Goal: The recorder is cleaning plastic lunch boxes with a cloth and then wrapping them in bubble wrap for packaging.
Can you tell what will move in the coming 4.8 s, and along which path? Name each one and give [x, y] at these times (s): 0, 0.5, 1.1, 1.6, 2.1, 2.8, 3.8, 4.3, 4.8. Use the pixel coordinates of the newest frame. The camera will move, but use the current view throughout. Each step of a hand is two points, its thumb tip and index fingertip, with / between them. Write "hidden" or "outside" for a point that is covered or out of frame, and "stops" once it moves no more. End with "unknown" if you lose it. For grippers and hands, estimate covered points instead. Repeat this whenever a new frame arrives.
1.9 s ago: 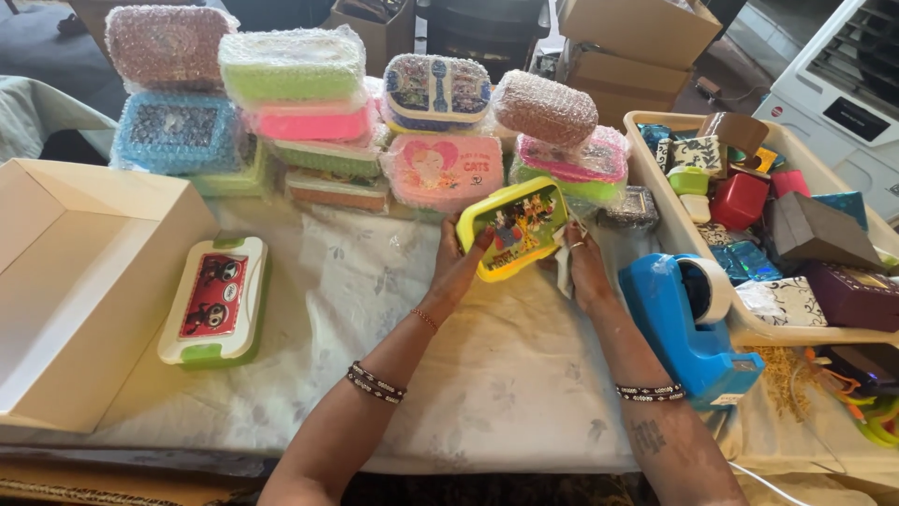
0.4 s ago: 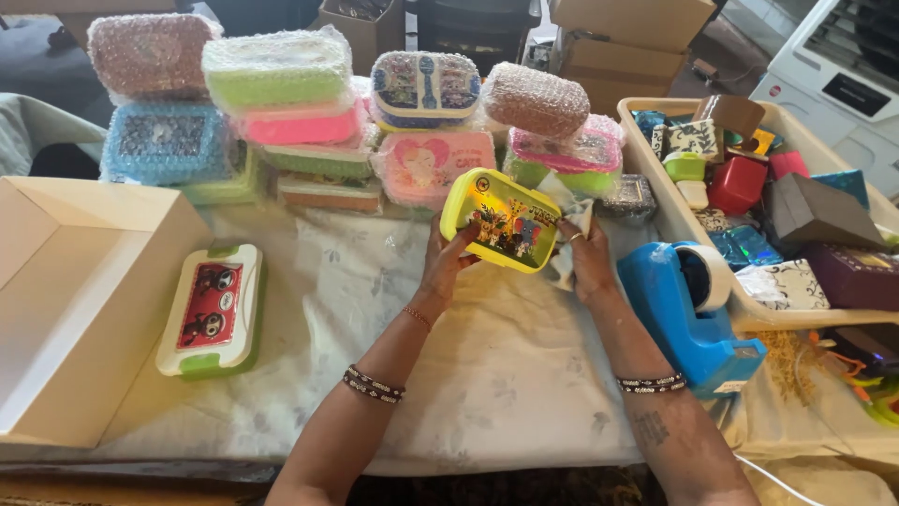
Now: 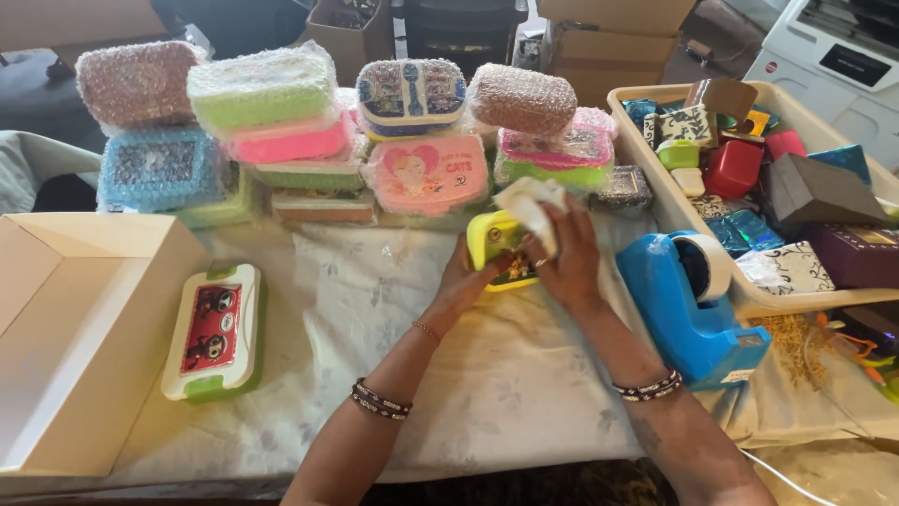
yellow jungle-print lunch box: [511, 249] [512, 249] [523, 247] [524, 248] [521, 250] [522, 250] [513, 230] [512, 232] [526, 244]
small white cleaning cloth: [531, 208] [512, 210] [579, 245] [513, 220] [559, 206] [527, 214] [576, 278] [572, 281] [471, 265]
left hand: [508, 261]/[491, 227] [504, 262]/[491, 231] [508, 266]/[495, 231] [505, 266]/[492, 235] [508, 272]/[498, 233] [508, 275]/[499, 236] [472, 253]/[475, 221] [480, 248]/[474, 215] [499, 263]/[496, 239]
right hand: [536, 231]/[553, 200] [519, 241]/[518, 202] [586, 218]/[576, 206] [531, 243]/[532, 210] [565, 219]/[564, 194] [535, 235]/[531, 204] [564, 236]/[567, 215] [555, 236]/[561, 216] [482, 276]/[478, 234]

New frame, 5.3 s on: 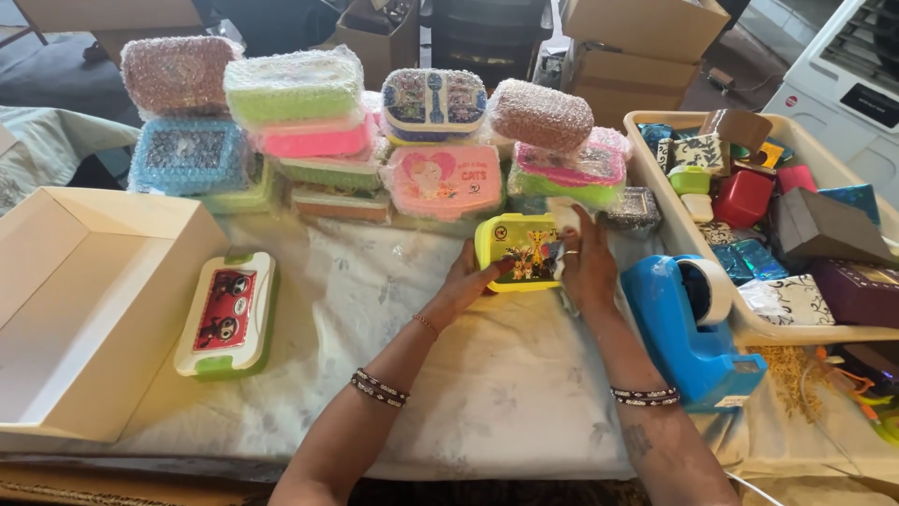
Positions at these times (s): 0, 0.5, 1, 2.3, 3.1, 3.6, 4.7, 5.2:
yellow jungle-print lunch box: [525, 253] [533, 255] [532, 257] [536, 271] [542, 255] [516, 235] [505, 233] [531, 262]
small white cleaning cloth: [566, 232] [495, 248] [579, 264] [579, 231] [580, 283] [555, 274] [556, 285] [574, 235]
left hand: [509, 260]/[495, 245] [501, 268]/[491, 244] [512, 268]/[499, 249] [496, 255]/[491, 229] [502, 257]/[497, 244] [501, 254]/[479, 219] [467, 238]/[425, 212] [503, 260]/[485, 228]
right hand: [570, 231]/[573, 205] [497, 269]/[491, 230] [587, 226]/[575, 217] [606, 223]/[564, 222] [595, 223]/[572, 213] [548, 242]/[536, 227] [562, 240]/[562, 227] [576, 239]/[581, 214]

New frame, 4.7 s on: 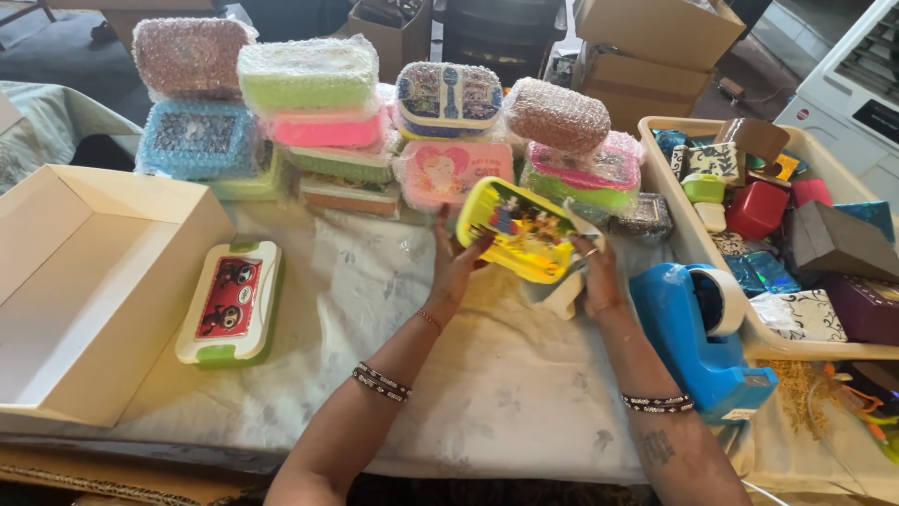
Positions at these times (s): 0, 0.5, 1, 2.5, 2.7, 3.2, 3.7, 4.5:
yellow jungle-print lunch box: [517, 231] [542, 260] [560, 255] [562, 255] [549, 262] [557, 259] [559, 261] [504, 218]
small white cleaning cloth: [565, 284] [586, 235] [518, 253] [520, 251] [558, 225] [537, 239] [599, 258] [571, 246]
left hand: [480, 233]/[439, 206] [515, 256]/[497, 224] [539, 310]/[532, 272] [534, 297]/[529, 270] [540, 297]/[533, 248] [541, 300]/[533, 255] [539, 296]/[529, 243] [477, 224]/[467, 208]
right hand: [573, 240]/[573, 227] [588, 239]/[593, 214] [526, 258]/[522, 240] [534, 255]/[534, 238] [568, 234]/[559, 218] [553, 243]/[549, 228] [612, 223]/[593, 221] [575, 234]/[572, 228]

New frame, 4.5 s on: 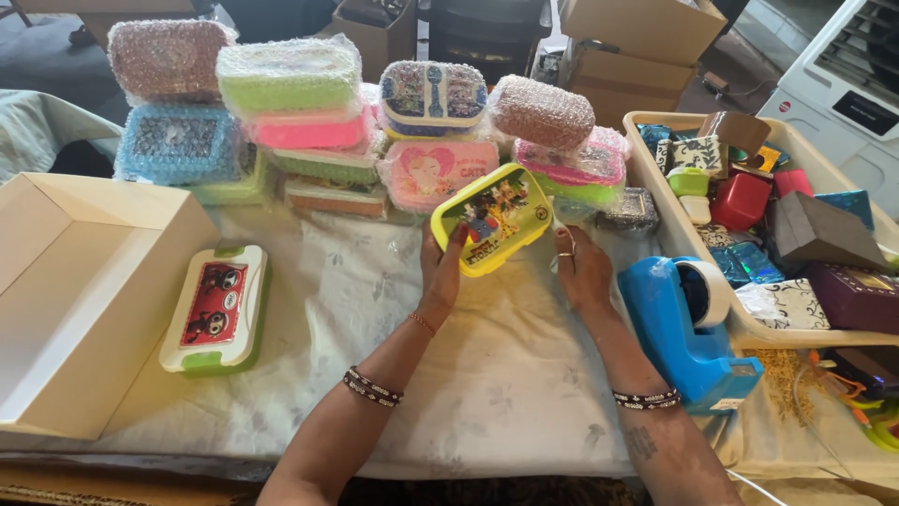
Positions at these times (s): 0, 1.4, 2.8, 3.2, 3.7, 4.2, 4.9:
yellow jungle-print lunch box: [492, 219] [497, 226] [511, 239] stops
small white cleaning cloth: [558, 246] [604, 275] stops
left hand: [465, 226]/[455, 210] [479, 238]/[463, 214] [472, 231]/[456, 219] [470, 229]/[446, 206] [519, 277]/[512, 257] [516, 277]/[507, 265] [510, 282]/[506, 274]
right hand: [563, 234]/[560, 227] [561, 231]/[547, 221] [552, 235]/[558, 226] [552, 232]/[571, 212] [491, 314]/[480, 281] [483, 314]/[477, 283] [480, 322]/[482, 300]

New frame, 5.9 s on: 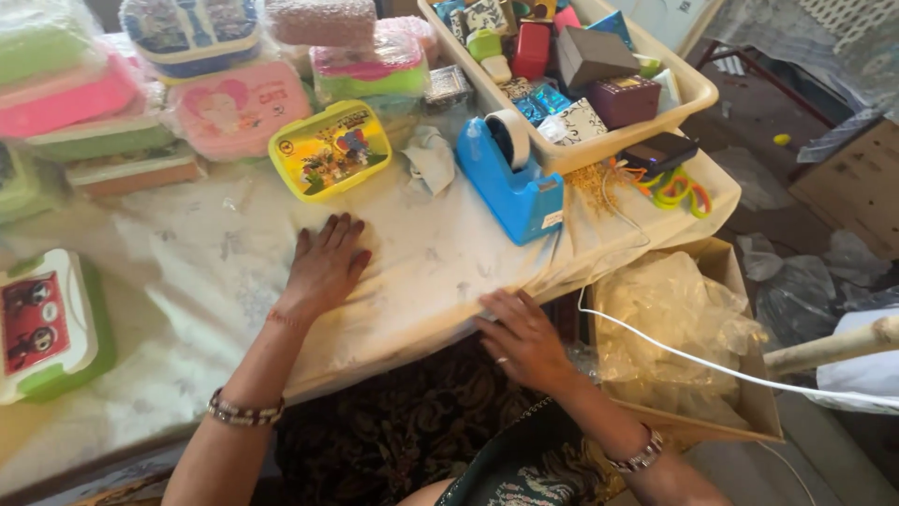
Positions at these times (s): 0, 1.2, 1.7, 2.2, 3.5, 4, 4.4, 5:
clear bubble wrap sheet: [657, 330] [646, 308] [622, 331] [579, 338] [564, 372] [555, 365] [566, 384] [546, 349]
left hand: [366, 257]/[359, 225] [479, 382]/[481, 368] [552, 430]/[552, 356] [527, 390]/[518, 381] [521, 425]/[530, 413] [504, 417]/[507, 406] [513, 450]/[527, 429] [483, 401]/[495, 388]
right hand: [485, 342]/[475, 314] [600, 350]/[605, 343] [548, 388]/[549, 375] [613, 328]/[628, 316] [622, 328]/[624, 322] [630, 320]/[634, 315] [641, 347]/[634, 324] [643, 323]/[645, 310]

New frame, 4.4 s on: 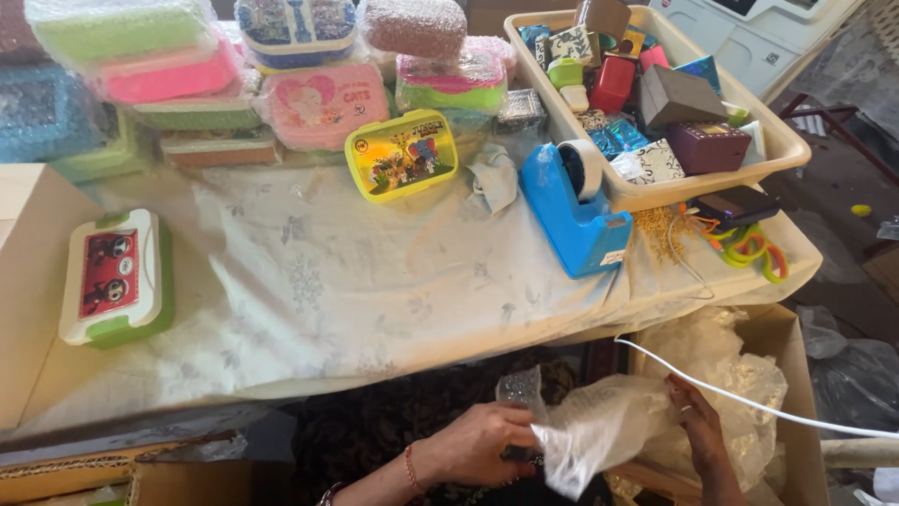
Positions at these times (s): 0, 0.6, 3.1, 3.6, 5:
clear bubble wrap sheet: [593, 424] [577, 385] [462, 441] [432, 389] [412, 381]
left hand: [526, 482]/[544, 463] [506, 423]/[521, 413] [298, 463]/[310, 450] [310, 348]/[337, 319] [178, 338]/[208, 314]
right hand: [675, 404]/[671, 378] [681, 379]/[685, 365] [673, 376]/[684, 367] [609, 404]/[603, 364] [657, 407]/[683, 369]

